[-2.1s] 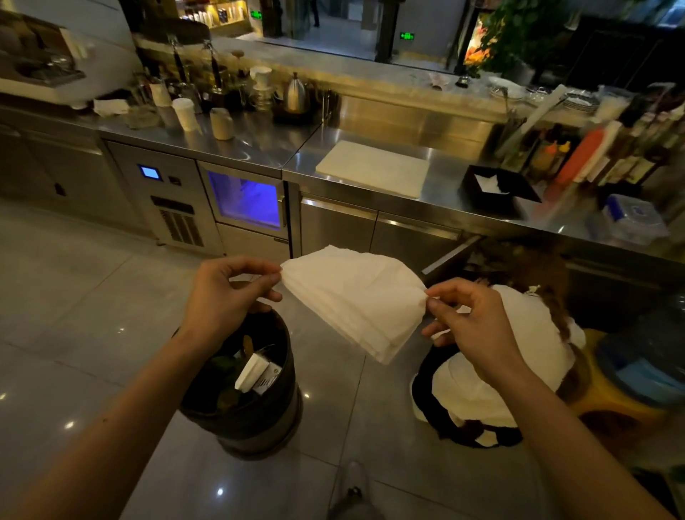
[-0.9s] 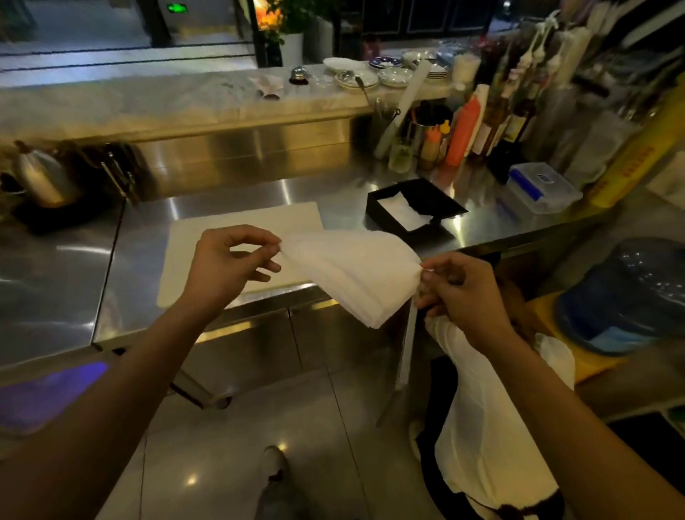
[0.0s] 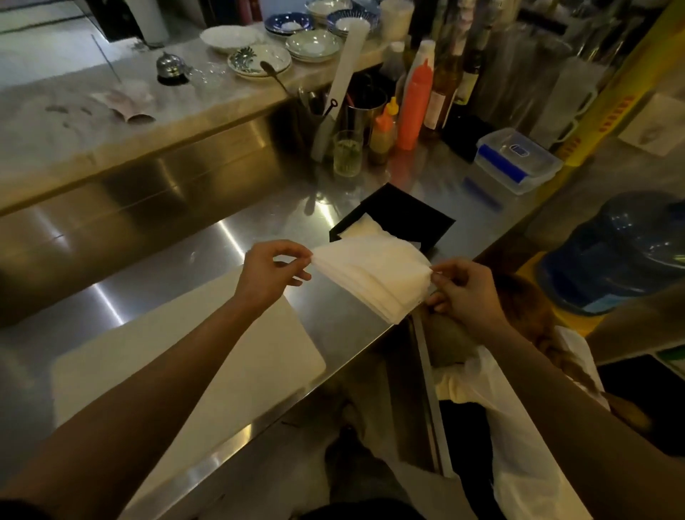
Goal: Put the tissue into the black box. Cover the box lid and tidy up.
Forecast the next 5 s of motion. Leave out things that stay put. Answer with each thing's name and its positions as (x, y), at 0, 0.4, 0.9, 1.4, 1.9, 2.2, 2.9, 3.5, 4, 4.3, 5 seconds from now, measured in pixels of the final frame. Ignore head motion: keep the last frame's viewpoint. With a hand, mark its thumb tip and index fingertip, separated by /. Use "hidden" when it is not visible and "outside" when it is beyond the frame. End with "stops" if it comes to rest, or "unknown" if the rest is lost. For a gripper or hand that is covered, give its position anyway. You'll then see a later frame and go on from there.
stack of white tissues: (375, 274) (383, 221) (380, 238) (376, 223) (377, 229) (380, 236) (379, 230) (377, 236) (374, 241) (370, 242) (377, 244)
left hand: (310, 255)/(312, 252) (327, 209)/(327, 207) (335, 227)/(334, 225) (328, 220)/(329, 215) (332, 230)/(332, 224) (337, 233)/(337, 229) (359, 238)/(352, 220) (353, 239)/(340, 219) (351, 239)/(339, 220) (350, 240)/(339, 220) (349, 242)/(325, 228)
right hand: (435, 273)/(430, 266) (431, 227)/(427, 223) (423, 239)/(418, 235) (422, 232)/(416, 228) (422, 233)/(415, 232) (423, 240)/(417, 238) (375, 243)/(373, 228) (365, 252)/(359, 233) (365, 258)/(357, 238) (372, 246)/(362, 232) (413, 211)/(433, 197)

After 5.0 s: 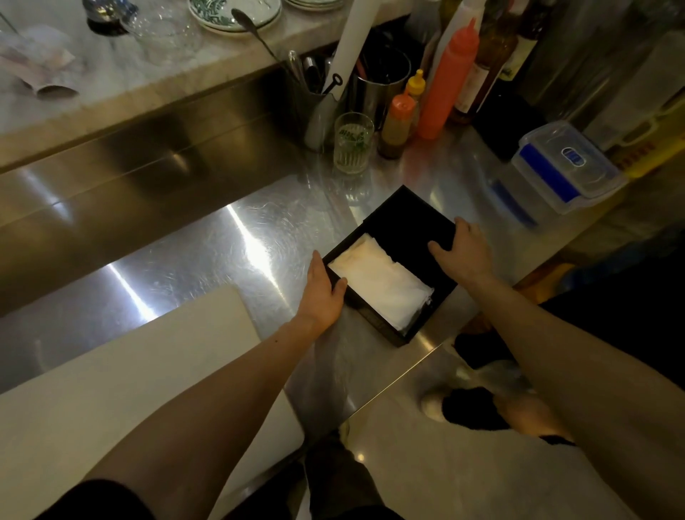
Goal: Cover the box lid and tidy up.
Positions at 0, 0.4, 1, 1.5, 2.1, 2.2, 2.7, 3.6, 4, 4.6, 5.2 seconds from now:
stack of white tissues: (380, 281) (380, 281) hidden hidden hidden hidden hidden (369, 270) (367, 282) (363, 286) (362, 286)
black tissue box: (389, 273) (388, 275) (379, 281) (378, 282) (358, 288) (349, 291) (323, 308) (377, 280) (375, 286) (369, 288) (368, 290)
left hand: (343, 280)/(315, 254) (342, 281)/(336, 270) (331, 265)/(343, 266) (347, 284)/(342, 270) (364, 274)/(336, 279) (354, 269)/(322, 277) (301, 279)/(325, 291) (344, 289)/(344, 285) (340, 292)/(336, 282) (338, 295)/(334, 289) (337, 295)/(333, 288)
right hand: (431, 242)/(458, 221) (454, 230)/(452, 217) (378, 311)/(382, 287) (374, 316)/(377, 293) (397, 295)/(404, 276) (383, 301)/(389, 280) (367, 298)/(360, 287) (405, 270)/(396, 267) (399, 284)/(393, 264) (370, 285)/(369, 283) (369, 274)/(371, 278)

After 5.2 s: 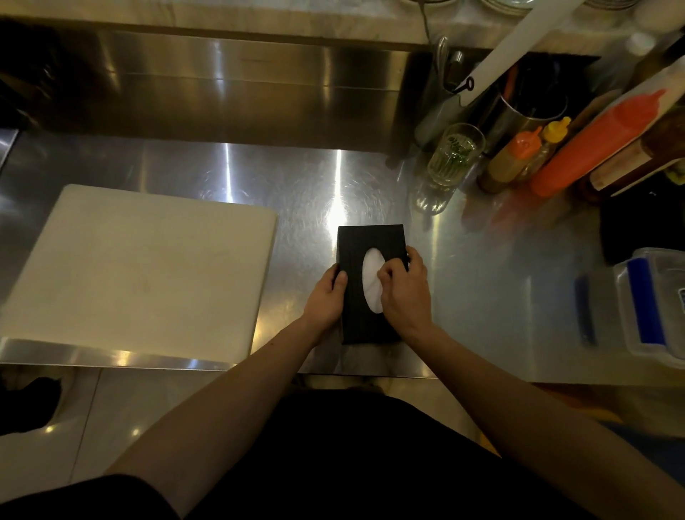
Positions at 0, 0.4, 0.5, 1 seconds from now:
right hand: (384, 272)/(383, 278) (394, 270)/(392, 273) (395, 270)/(394, 273) (407, 267)/(395, 264)

